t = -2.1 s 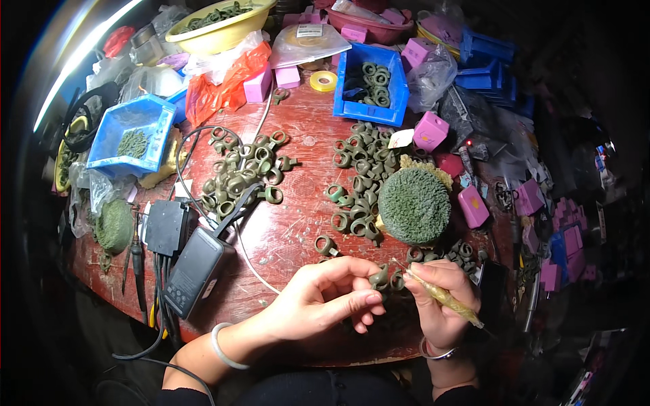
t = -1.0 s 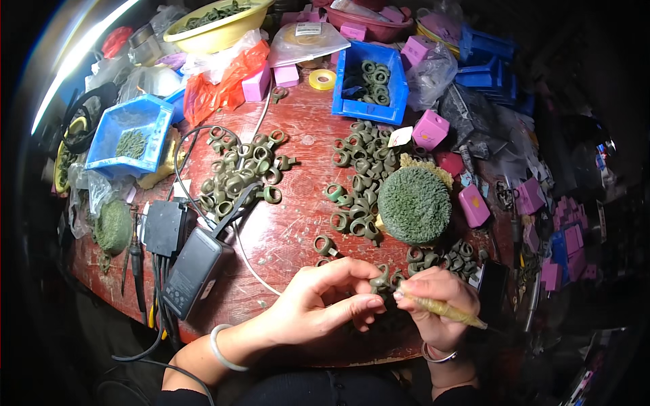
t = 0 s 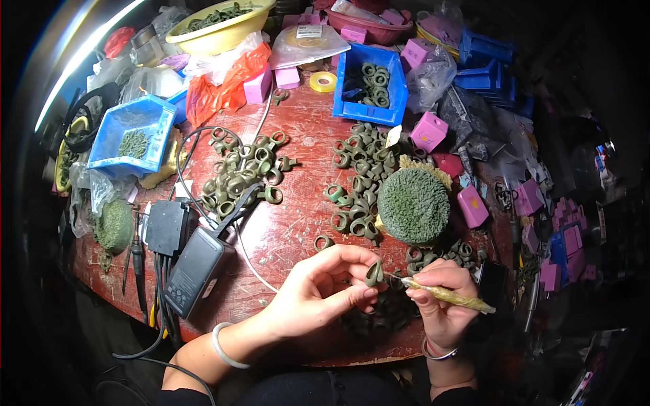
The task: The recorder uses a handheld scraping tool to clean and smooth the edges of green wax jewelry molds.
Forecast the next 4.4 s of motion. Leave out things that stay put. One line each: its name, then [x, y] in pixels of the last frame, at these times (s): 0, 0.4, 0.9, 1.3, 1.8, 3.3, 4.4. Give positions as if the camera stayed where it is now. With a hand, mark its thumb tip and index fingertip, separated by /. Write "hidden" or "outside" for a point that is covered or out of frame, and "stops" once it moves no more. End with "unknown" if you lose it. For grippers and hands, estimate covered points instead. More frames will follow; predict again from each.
yellow-handled scraping tool: [449, 295] [437, 299] [435, 292] [430, 318] [455, 285] [432, 313] [450, 299]
green wax ring mold: [374, 273] [373, 272] [366, 266] [367, 273] [364, 256] [380, 271] [376, 271]
left hand: [368, 292]/[372, 260] [369, 292]/[373, 265] [371, 285]/[365, 265] [368, 295]/[366, 273] [364, 278]/[360, 257] [371, 291]/[370, 267] [368, 286]/[369, 268]
right hand: [407, 294]/[420, 276] [398, 295]/[409, 276] [396, 295]/[400, 285] [394, 311]/[385, 309] [428, 285]/[430, 270] [393, 300]/[404, 285] [409, 282]/[421, 270]

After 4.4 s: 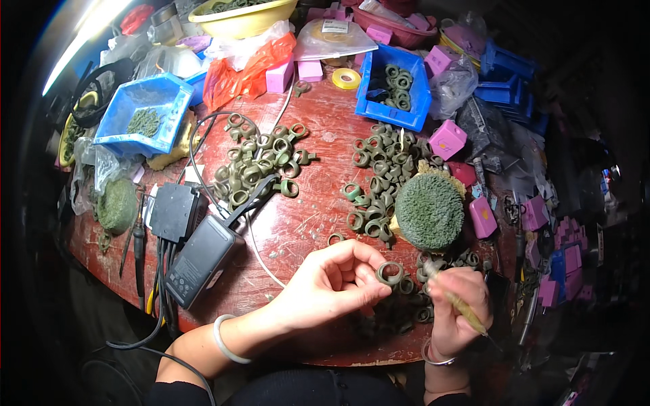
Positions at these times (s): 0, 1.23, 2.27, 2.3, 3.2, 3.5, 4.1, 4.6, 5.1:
yellow-handled scraping tool: [460, 306] [425, 308] [449, 301] [447, 302] [495, 282] [524, 260] [527, 325] [509, 318] [507, 317]
soldering iron: [520, 242] [520, 242] [520, 242] [520, 242] hidden hidden [516, 283] [498, 273] [496, 272]
green wax ring mold: [390, 273] [363, 284] [353, 278] [352, 278] [354, 270] [355, 270] stops
green wax ring mold: hidden [392, 285] [392, 277] [393, 277] [380, 272] [374, 268] [388, 273] stops
left hand: [382, 288]/[383, 269] [388, 302]/[382, 277] [383, 295]/[384, 275] [383, 295]/[383, 274] [378, 295]/[374, 273] [362, 267]/[363, 267] [378, 273]/[388, 254] [374, 282]/[388, 262] [374, 282]/[389, 259]
right hand: [422, 287]/[435, 275] [395, 294]/[408, 282] [415, 305]/[412, 284] [412, 303]/[411, 282] [483, 246]/[473, 238] [516, 249]/[527, 252] [513, 292]/[529, 291] [499, 286]/[520, 294] [497, 284]/[519, 293]

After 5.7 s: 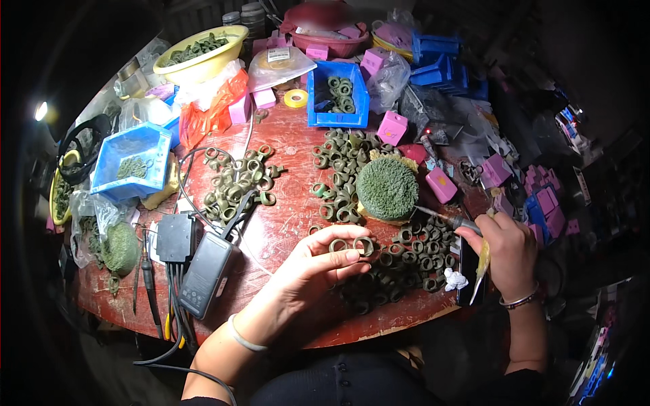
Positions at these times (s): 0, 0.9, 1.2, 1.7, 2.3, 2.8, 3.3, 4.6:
yellow-handled scraping tool: [483, 260] [490, 312] [489, 311] [499, 295] [453, 269] [451, 268] [453, 267] [432, 294]
soldering iron: [458, 221] [445, 273] [443, 272] [463, 259] [440, 227] [436, 226] [437, 226] [408, 258]
green wax ring mold: [363, 247] [373, 255] [373, 255] [374, 255] [365, 250] [364, 250] [364, 250] [358, 238]
left hand: [355, 256]/[362, 233] [365, 272]/[368, 243] [366, 272]/[368, 243] [367, 271]/[368, 242] [358, 264]/[361, 237] [356, 262]/[359, 237] [357, 263]/[358, 238] [353, 252]/[354, 225]
right hand: [464, 234]/[486, 233] [455, 288]/[478, 264] [455, 289]/[478, 264] [463, 273]/[486, 254] [442, 242]/[451, 241] [441, 241]/[447, 242] [441, 241]/[444, 243] [412, 269]/[422, 259]

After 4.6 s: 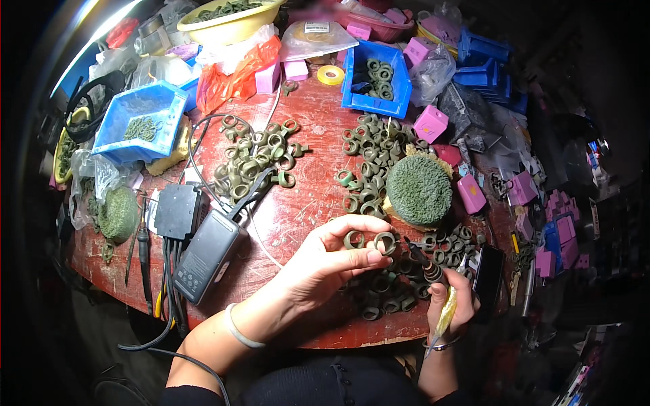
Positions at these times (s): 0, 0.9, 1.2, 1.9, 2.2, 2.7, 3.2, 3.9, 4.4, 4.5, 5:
yellow-handled scraping tool: [447, 311] [454, 309] [457, 290] [456, 291] [456, 290] [454, 313] [445, 312] stops
soldering iron: [432, 271] [450, 265] [450, 246] [450, 244] [449, 243] [450, 272] [431, 270] stops
right hand: [431, 282]/[442, 272] [450, 272]/[455, 269] [449, 260]/[456, 262] [449, 260]/[456, 262] [449, 259]/[455, 262] [450, 279]/[455, 274] [434, 281]/[445, 272] [431, 280]/[444, 272] unknown

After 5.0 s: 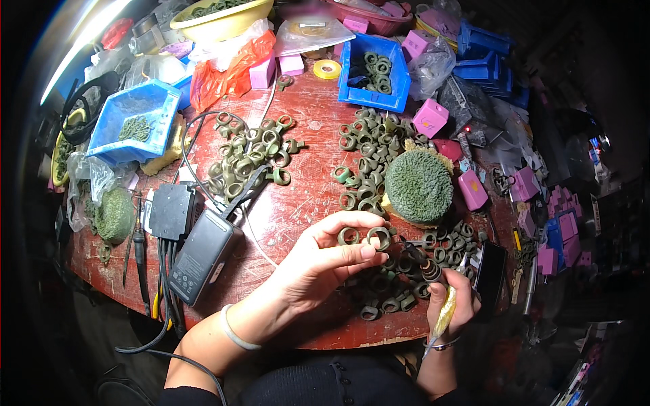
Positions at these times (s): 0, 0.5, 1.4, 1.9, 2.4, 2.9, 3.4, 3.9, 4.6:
yellow-handled scraping tool: [446, 312] [446, 311] [447, 312] [448, 312] [451, 312] [520, 243] [518, 232] [391, 267] [438, 283]
soldering iron: [430, 270] [430, 270] [431, 270] [435, 270] [441, 269] [518, 216] [515, 207] [512, 215] [512, 215]
green wax ring mold: [348, 238] [350, 238] [351, 239] [351, 241] [320, 209] [305, 203] hidden hidden hidden
green wax ring mold: [379, 239] [380, 240] [381, 242] [381, 243] [350, 204] [335, 199] [334, 209] [334, 213] hidden
left hand: [370, 251]/[374, 221] [373, 254]/[376, 223] [374, 256]/[378, 224] [374, 255]/[379, 225] [342, 210]/[343, 194] [337, 208]/[330, 195] [328, 217]/[320, 201] [326, 218]/[320, 203] [385, 264]/[378, 230]
right hand: [431, 280]/[445, 271] [432, 280]/[445, 271] [430, 280]/[444, 272] [434, 281]/[446, 272] [442, 280]/[453, 272] [514, 225]/[518, 224] [518, 213]/[525, 211] [380, 249]/[376, 232] [409, 269]/[407, 243]

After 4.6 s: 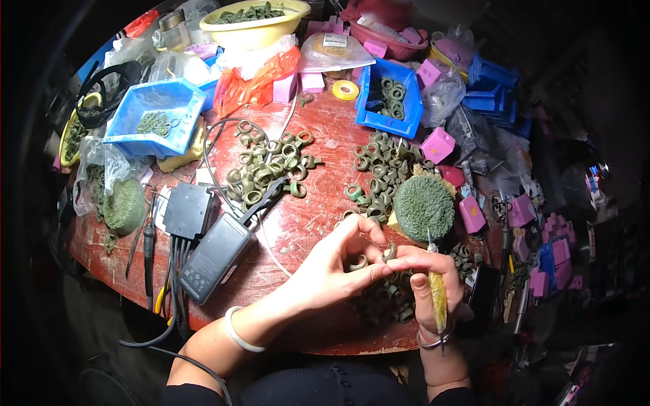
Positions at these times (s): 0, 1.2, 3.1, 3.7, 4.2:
yellow-handled scraping tool: [438, 294] [445, 296] [443, 294] [444, 297] [451, 285]
green wax ring mold: [390, 253] [386, 265] stops
left hand: [390, 276]/[385, 245] [378, 280]/[384, 264] stops
right hand: [413, 281]/[411, 258] [399, 281]/[414, 268] [398, 288]/[412, 271] [403, 274]/[418, 260] [409, 271]/[423, 257]

